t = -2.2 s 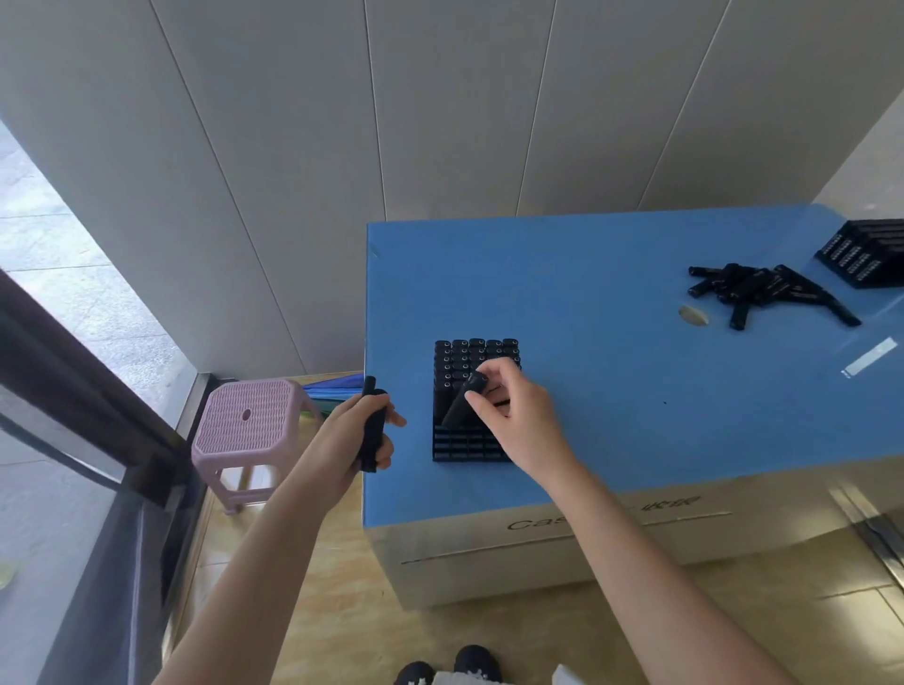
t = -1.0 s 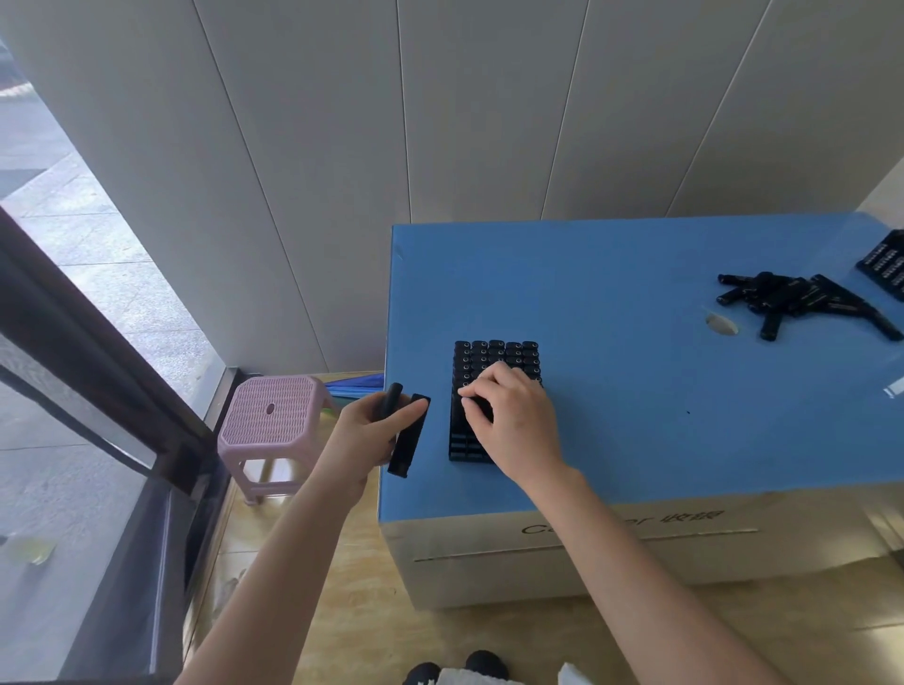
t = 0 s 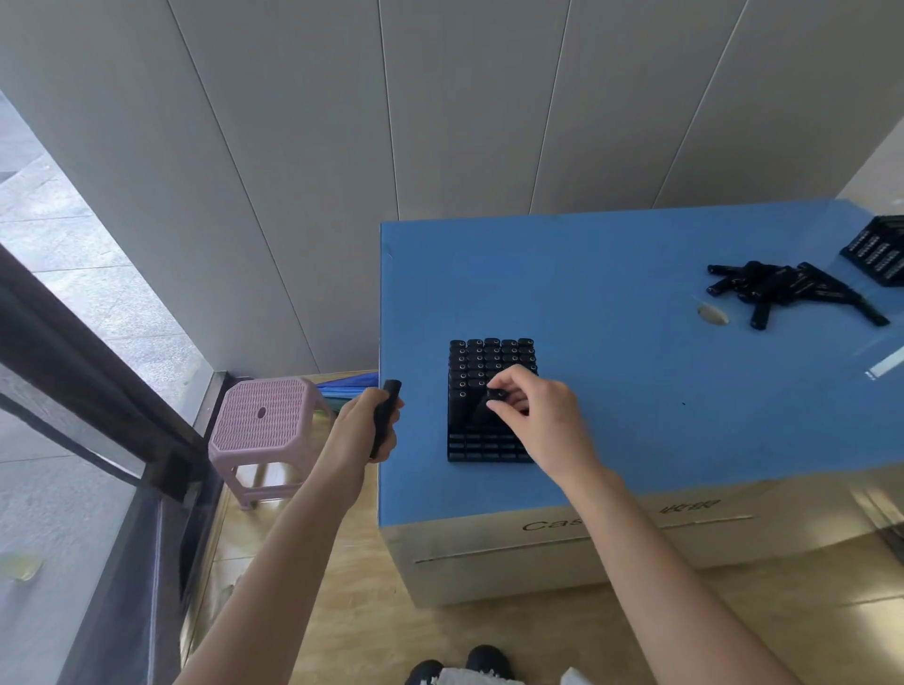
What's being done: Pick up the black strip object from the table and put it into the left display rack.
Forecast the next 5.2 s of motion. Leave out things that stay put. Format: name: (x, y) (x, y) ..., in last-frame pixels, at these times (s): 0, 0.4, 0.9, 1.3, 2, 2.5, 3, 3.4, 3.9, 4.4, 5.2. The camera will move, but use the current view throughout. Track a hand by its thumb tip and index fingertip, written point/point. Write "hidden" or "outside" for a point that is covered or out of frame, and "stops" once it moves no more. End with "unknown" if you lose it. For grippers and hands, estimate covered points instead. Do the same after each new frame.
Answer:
black lighter-shaped strip: (384, 417) (389, 419) (404, 418) (423, 411) (505, 409) (493, 411) (494, 408) hidden hidden hidden hidden
left hand: (384, 394)/(402, 408) (391, 393)/(408, 405) (400, 391)/(418, 398) (416, 397)/(417, 395) (409, 411)/(408, 407) (411, 420)/(407, 413) (431, 422)/(428, 414) (586, 433)/(583, 430) (846, 465)/(827, 460) (867, 361)/(850, 359) (765, 325)/(757, 325)
right hand: (488, 401)/(489, 388) (483, 400)/(479, 390) (485, 394)/(479, 382) (473, 392)/(465, 383) (522, 404)/(512, 387) (495, 412)/(493, 400) (507, 422)/(501, 383) (680, 454)/(661, 437) outside outside (876, 312)/(881, 306)

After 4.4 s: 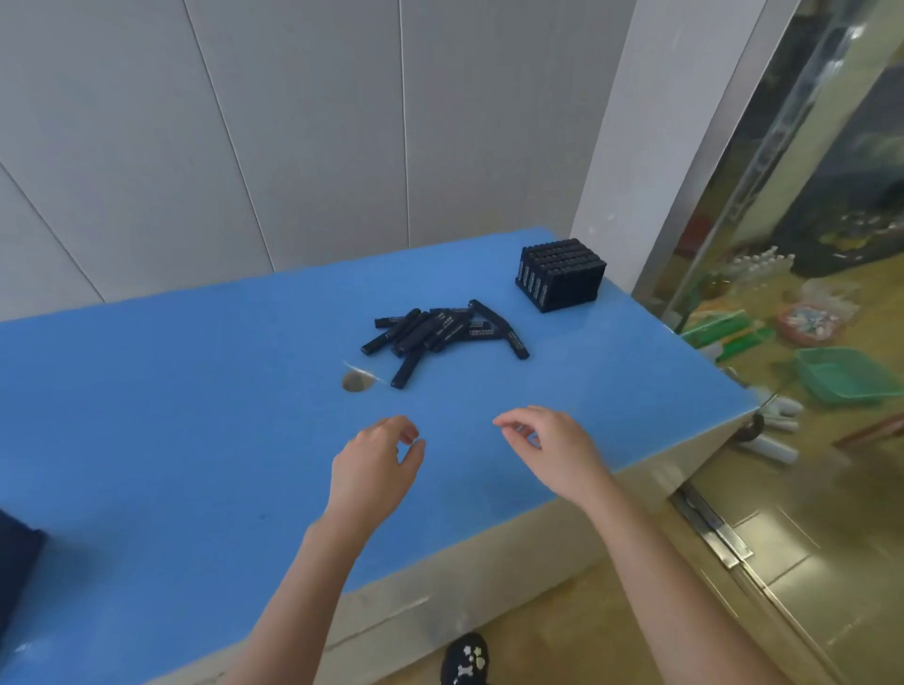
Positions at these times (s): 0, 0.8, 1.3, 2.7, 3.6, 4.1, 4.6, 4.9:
black lighter-shaped strip: (516, 345) (517, 337) (484, 302) (262, 482) outside outside outside outside
black lighter-shaped strip: (489, 315) (489, 315) (486, 301) (238, 516) outside outside outside outside
black lighter-shaped strip: hidden hidden (420, 323) (61, 638) outside outside outside outside
left hand: (419, 430)/(417, 426) (410, 380)/(406, 381) (422, 327)/(410, 328) (109, 570)/(118, 587) outside outside outside outside
right hand: (505, 428)/(492, 425) (518, 344)/(526, 336) (486, 304)/(496, 300) (224, 515)/(213, 510) outside outside outside outside

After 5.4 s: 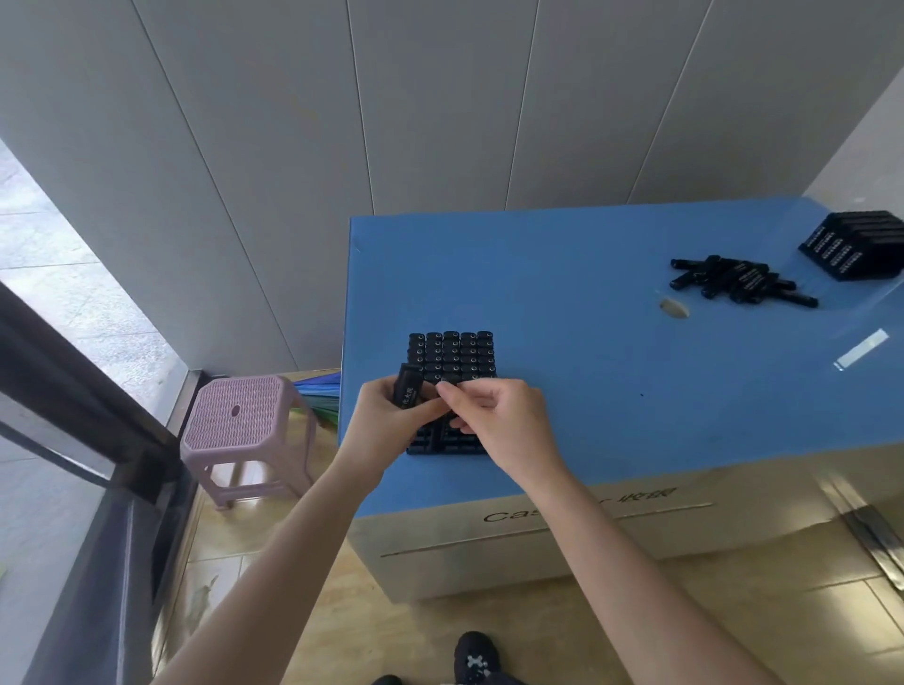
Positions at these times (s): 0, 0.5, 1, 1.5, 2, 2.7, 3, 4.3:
black lighter-shaped strip: (441, 417) (506, 402) (489, 399) (488, 399) (487, 398) (485, 402) (484, 405) hidden
black lighter-shaped strip: (408, 386) (395, 413) (401, 414) (413, 405) (410, 405) (396, 409) (391, 413) (411, 416)
black lighter-shaped strip: hidden hidden (397, 381) (383, 393) (375, 384) (359, 386) (353, 390) (329, 435)
left hand: (450, 395)/(442, 404) (396, 390)/(420, 404) (416, 395)/(422, 398) (425, 390)/(417, 392) (419, 389)/(406, 392) (404, 391)/(392, 393) (399, 396)/(387, 398) (340, 400)/(358, 426)
right hand: (440, 384)/(440, 396) (509, 398)/(514, 388) (496, 400)/(491, 380) (494, 394)/(486, 381) (490, 385)/(481, 369) (487, 391)/(477, 378) (490, 392)/(483, 368) (410, 404)/(408, 395)

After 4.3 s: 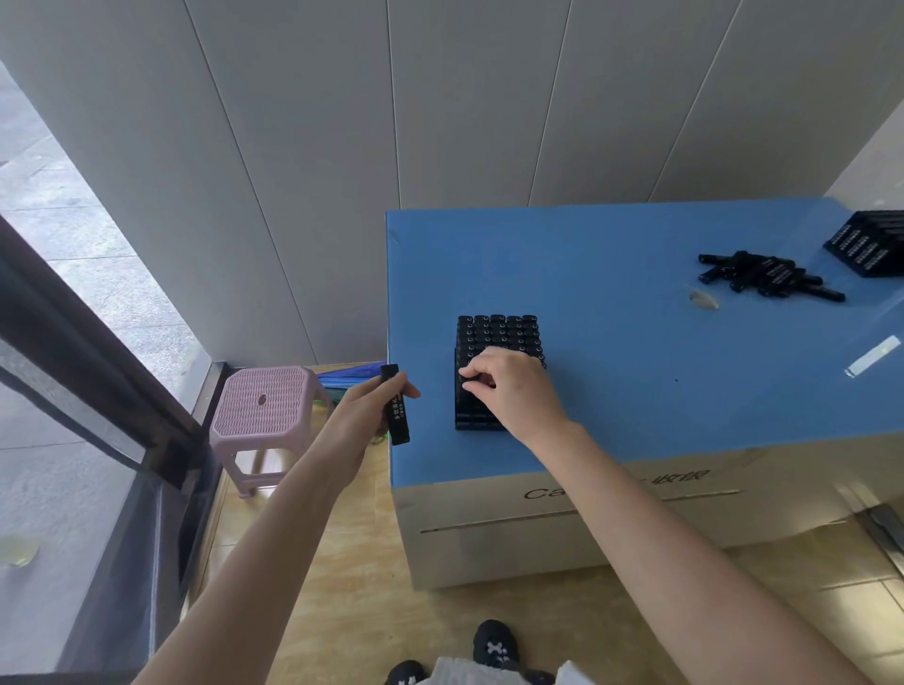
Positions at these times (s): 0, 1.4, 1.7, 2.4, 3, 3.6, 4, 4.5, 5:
black lighter-shaped strip: (394, 404) (485, 389) (481, 387) hidden hidden hidden hidden hidden hidden
black lighter-shaped strip: hidden hidden hidden hidden hidden hidden (805, 281) (788, 267) (825, 265)
black lighter-shaped strip: hidden hidden hidden hidden hidden hidden hidden (779, 272) (833, 267)
left hand: (403, 372)/(421, 396) (404, 381)/(399, 384) (405, 382)/(398, 381) (561, 399)/(557, 373) (834, 419)/(807, 380) (810, 309)/(788, 295) (775, 278)/(754, 270) (767, 271)/(747, 267) (749, 273)/(730, 249)
right hand: (464, 379)/(462, 372) (488, 385)/(485, 374) (484, 385)/(477, 372) (645, 424)/(643, 392) outside/(902, 425) (871, 345)/(856, 331) (809, 274)/(811, 279) (780, 271)/(797, 264) (829, 270)/(826, 271)

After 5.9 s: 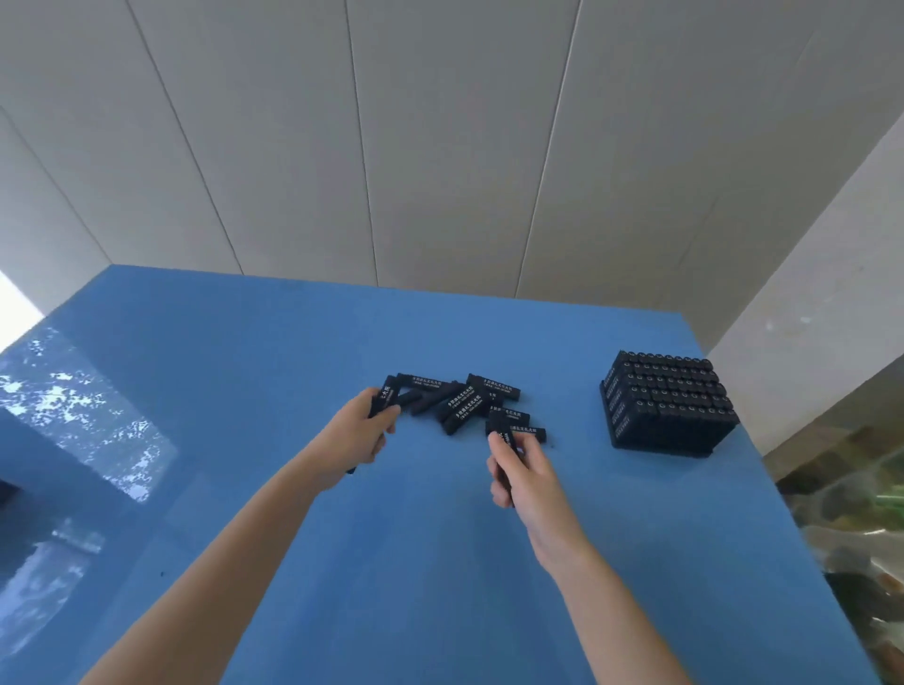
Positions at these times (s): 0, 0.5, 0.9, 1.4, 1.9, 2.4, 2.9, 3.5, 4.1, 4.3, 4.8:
black lighter-shaped strip: (496, 438) (276, 544) outside outside outside outside outside hidden hidden hidden hidden
black lighter-shaped strip: (506, 443) (255, 556) outside outside outside outside outside outside outside outside outside
black lighter-shaped strip: (384, 398) (44, 584) outside outside outside outside outside outside outside outside outside
black lighter-shaped strip: (362, 443) (29, 681) outside outside outside outside outside outside outside outside outside
left hand: (394, 406)/(387, 418) (100, 577)/(38, 638) outside outside outside outside outside outside outside outside outside
right hand: (490, 434)/(496, 453) (254, 532)/(233, 559) outside outside outside outside outside outside outside outside outside

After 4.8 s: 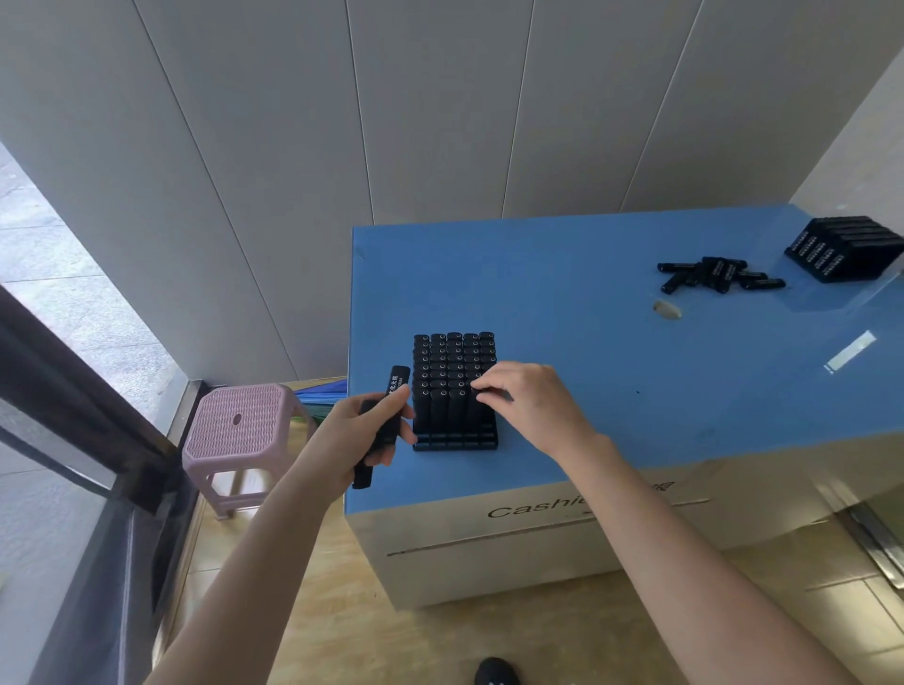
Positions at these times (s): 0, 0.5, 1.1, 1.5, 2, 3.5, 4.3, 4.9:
black lighter-shaped strip: (394, 404) (390, 401) (428, 410) (506, 398) (490, 406) hidden hidden hidden
black lighter-shaped strip: (366, 458) (364, 460) (379, 453) (370, 458) (374, 458) (425, 417) hidden hidden
left hand: (408, 385)/(415, 416) (396, 391)/(412, 413) (428, 402)/(426, 420) (383, 430)/(386, 420) (382, 420)/(393, 420) (363, 419)/(359, 421) (418, 409)/(420, 417) (669, 409)/(665, 411)
right hand: (478, 393)/(472, 383) (476, 395)/(471, 390) (435, 437)/(430, 413) (513, 399)/(515, 386) (495, 402)/(491, 390) (426, 410)/(421, 394) (505, 418)/(493, 398) (787, 437)/(764, 419)

